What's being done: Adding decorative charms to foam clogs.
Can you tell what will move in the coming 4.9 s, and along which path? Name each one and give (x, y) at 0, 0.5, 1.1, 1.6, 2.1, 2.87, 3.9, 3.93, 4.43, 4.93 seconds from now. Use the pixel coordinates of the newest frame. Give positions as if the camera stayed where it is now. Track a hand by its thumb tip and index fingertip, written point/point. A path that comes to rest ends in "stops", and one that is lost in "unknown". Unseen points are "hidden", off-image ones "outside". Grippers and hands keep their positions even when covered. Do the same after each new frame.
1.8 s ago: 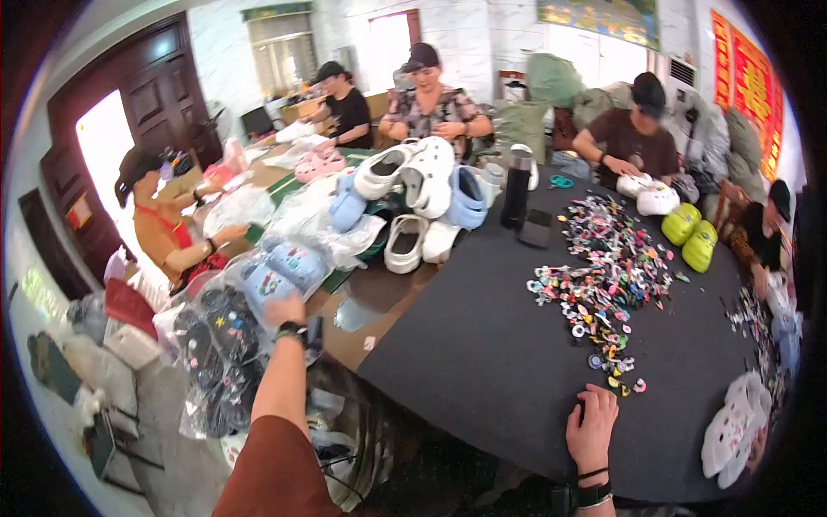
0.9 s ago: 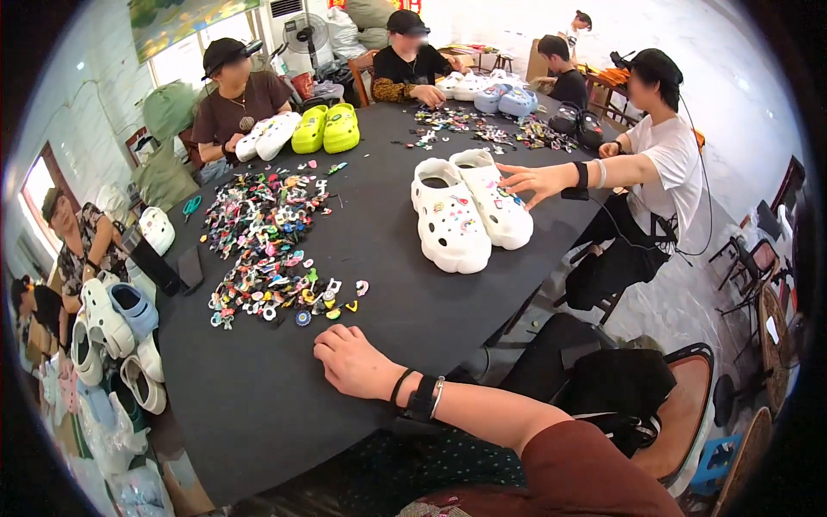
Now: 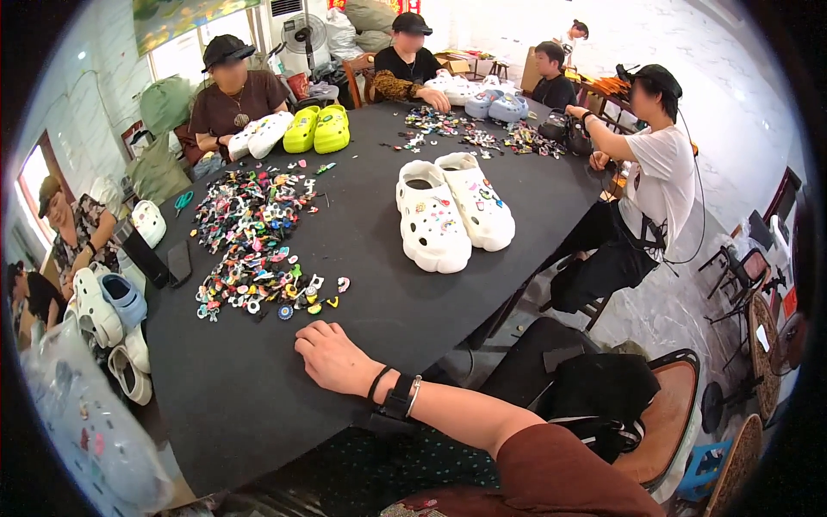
light blue clog with pink and teal charms: (97, 446) (276, 433) (278, 427) (277, 424) (281, 429) (280, 432) (269, 368) (265, 371) (269, 413) (268, 414)
light blue clog with red and green charms: (62, 388) (209, 390) (219, 381) (218, 380) (221, 380) (232, 381) (270, 278) (266, 284) (264, 339) (273, 341)
clear plastic shoe bag: (84, 420) (238, 391) (225, 403) (215, 416) (208, 421) (232, 409) (168, 462) (166, 462) (151, 428) (164, 415)
gold bottle-shaped charm: hidden hidden (285, 444) (286, 438) (289, 440) (283, 451) (251, 384) (246, 386) (247, 432) (246, 433)
green cactus-like charm: hidden hidden hidden hidden hidden hidden (225, 285) (222, 293) (223, 333) (222, 334)
left hand: (169, 485)/(182, 478) (161, 431)/(174, 424) (178, 462)/(179, 454) (218, 476)/(230, 467) (218, 471)/(224, 461) (212, 465)/(227, 457) outside outside (208, 473)/(164, 462) (194, 466)/(185, 456)
right hand: (309, 361)/(301, 347) (304, 369)/(300, 349) (322, 324)/(319, 318) (316, 330)/(310, 336) (273, 362)/(241, 337) (286, 383)/(266, 362) (314, 323)/(324, 303) (307, 328)/(318, 309) (298, 357)/(302, 334) (365, 314)/(369, 298)

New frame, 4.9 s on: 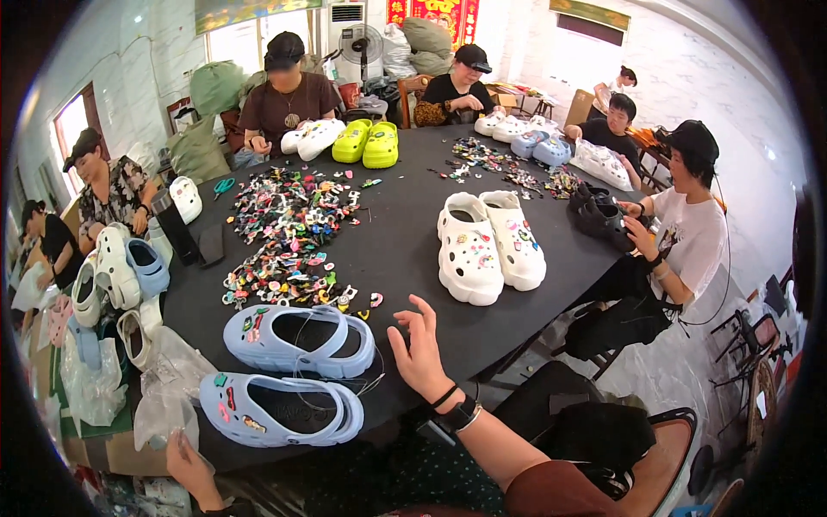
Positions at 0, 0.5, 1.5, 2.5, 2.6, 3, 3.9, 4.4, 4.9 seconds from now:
light blue clog with pink and teal charms: (278, 410) (278, 410) (278, 410) (278, 410) (278, 410) (278, 410) (197, 408) (175, 404) (177, 390)
light blue clog with red and green charms: (297, 341) (297, 341) (297, 341) (297, 341) (297, 341) (297, 341) (282, 385) (287, 401) (293, 398)
clear plastic shoe bag: (168, 388) (171, 393) (179, 410) (62, 331) (64, 320) stops
green cactus-like charm: (248, 323) (248, 323) (248, 323) (248, 323) (248, 323) (248, 323) (274, 338) (301, 362) (326, 372)
left hand: (183, 442)/(176, 431) (169, 444)/(147, 436) (193, 468)/(163, 457) (94, 389)/(83, 379) (142, 399)/(131, 388) (345, 460)/(317, 422) (196, 451)/(197, 447) (157, 436)/(159, 427) (180, 381)/(177, 390)
right hand: (391, 331)/(397, 316) (382, 340)/(387, 331) (381, 346)/(382, 341) (391, 346)/(389, 340) (392, 347)/(391, 339) (393, 351)/(376, 314) (338, 454)/(310, 436) (312, 483)/(281, 466) (319, 460)/(296, 445)

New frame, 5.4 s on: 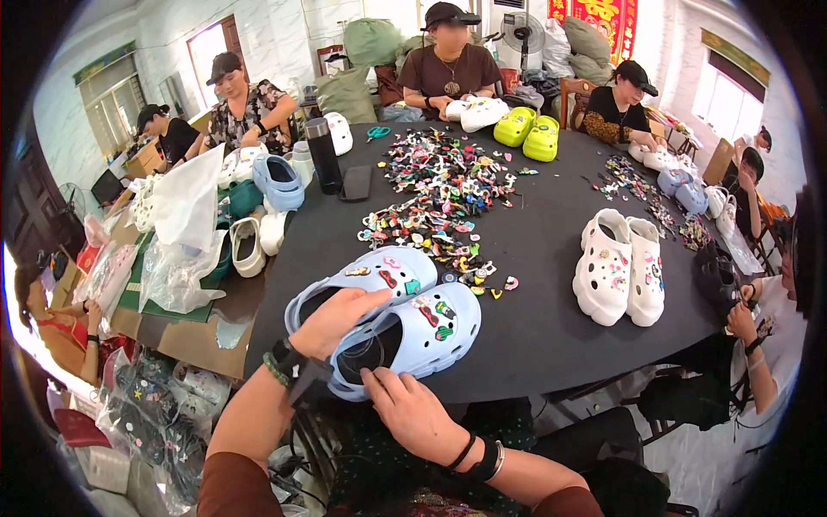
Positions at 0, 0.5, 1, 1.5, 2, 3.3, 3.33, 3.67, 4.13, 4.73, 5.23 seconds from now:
gold bottle-shaped charm: (358, 271) (357, 274) (360, 273) (361, 273) (362, 276) (460, 227) (457, 228) hidden hidden hidden hidden
left hand: (388, 295)/(380, 317) (389, 299)/(373, 320) (395, 298)/(377, 316) (397, 300)/(382, 317) (400, 305)/(385, 321) (392, 298)/(379, 316) (391, 297)/(378, 315) (376, 294)/(359, 286) (428, 336)/(410, 340) (419, 335)/(431, 318) (423, 340)/(430, 322)
right hand: (388, 406)/(370, 371) (419, 334)/(416, 320) (392, 270)/(389, 254) (390, 262)/(391, 248) (371, 285)/(370, 269) (463, 233)/(475, 222) (465, 238)/(478, 223) (441, 356)/(461, 323) (433, 346)/(457, 322) (431, 338)/(445, 323) (428, 350)/(447, 322)

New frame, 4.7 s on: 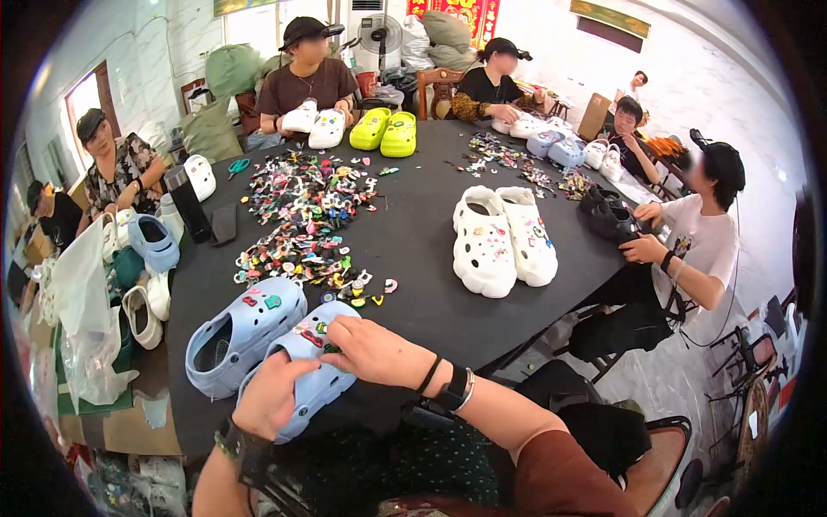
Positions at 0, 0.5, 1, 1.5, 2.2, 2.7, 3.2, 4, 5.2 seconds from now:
light blue clog with pink and teal charms: (246, 333) (246, 333) (246, 333) (246, 333) (246, 333) (246, 333) (252, 328) (122, 290) (98, 275)
light blue clog with red and green charms: (308, 366) (310, 363) (309, 362) (317, 363) (311, 366) (303, 373) (312, 372) (157, 302) (130, 285)
left hand: (315, 362)/(322, 341) (321, 366)/(323, 346) (317, 370)/(321, 346) (321, 370)/(321, 346) (329, 368)/(329, 352) (202, 374)/(199, 366) (280, 368)/(246, 350) (138, 306)/(126, 309) (209, 387)/(192, 366)
right hand: (328, 361)/(336, 343) (329, 374)/(338, 341) (333, 365)/(337, 353) (342, 335)/(347, 333) (397, 307)/(398, 293) (409, 326)/(408, 318) (413, 324)/(413, 317) (420, 324)/(418, 319) (405, 327)/(404, 317)

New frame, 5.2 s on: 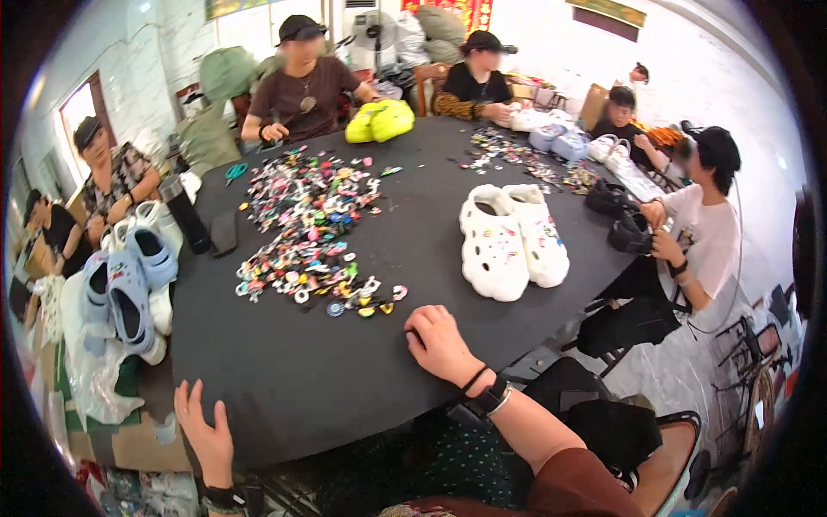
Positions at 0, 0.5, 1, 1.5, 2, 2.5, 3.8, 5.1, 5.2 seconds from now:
white clog with rainbow charm: (494, 243) (494, 243) (478, 247) (374, 287) (268, 418) (278, 407) (280, 417) stops
white clog with pink and drink charms: (539, 235) (539, 235) (523, 224) (403, 202) (275, 329) (260, 340) stops
round gold charm: (501, 230) (501, 230) (480, 241) (410, 307) (338, 372) (280, 419) (278, 438) stops
left hand: (215, 406)/(197, 386) (262, 406)/(243, 391) (265, 408)/(251, 393) (258, 407)/(245, 390) (213, 445)/(196, 426) (239, 379)/(238, 377) (266, 390)/(280, 402) stops
right hand: (412, 336)/(411, 326) (499, 203)/(508, 186) (491, 251)/(496, 226) (414, 292)/(399, 261) (267, 390)/(254, 388) (354, 394)/(339, 369) outside outside outside

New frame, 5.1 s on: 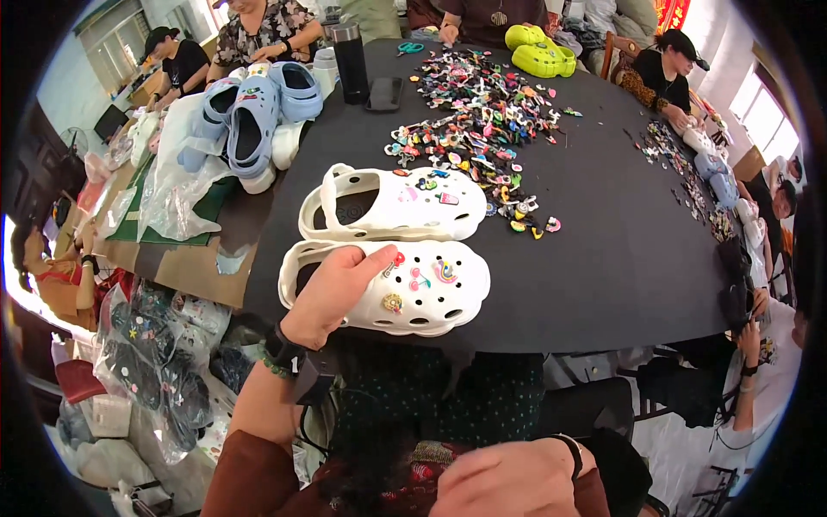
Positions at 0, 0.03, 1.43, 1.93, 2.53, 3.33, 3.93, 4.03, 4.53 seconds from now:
round gold charm: (392, 304) (389, 305) hidden hidden hidden hidden (530, 186) (548, 183) (558, 163)
left hand: (392, 248)/(393, 266) (389, 248)/(391, 267) (394, 239)/(390, 265) (397, 244)/(397, 265) (399, 246)/(389, 274) (399, 252)/(386, 273) (401, 243)/(385, 272) (402, 246)/(379, 273) (382, 188)/(359, 176)
right hand: outside outside/(451, 516) (396, 297)/(394, 280) (384, 312)/(395, 275) (393, 295)/(397, 287) (407, 239)/(411, 254) (533, 174)/(540, 197) (548, 171)/(557, 193) (527, 182)/(540, 192)

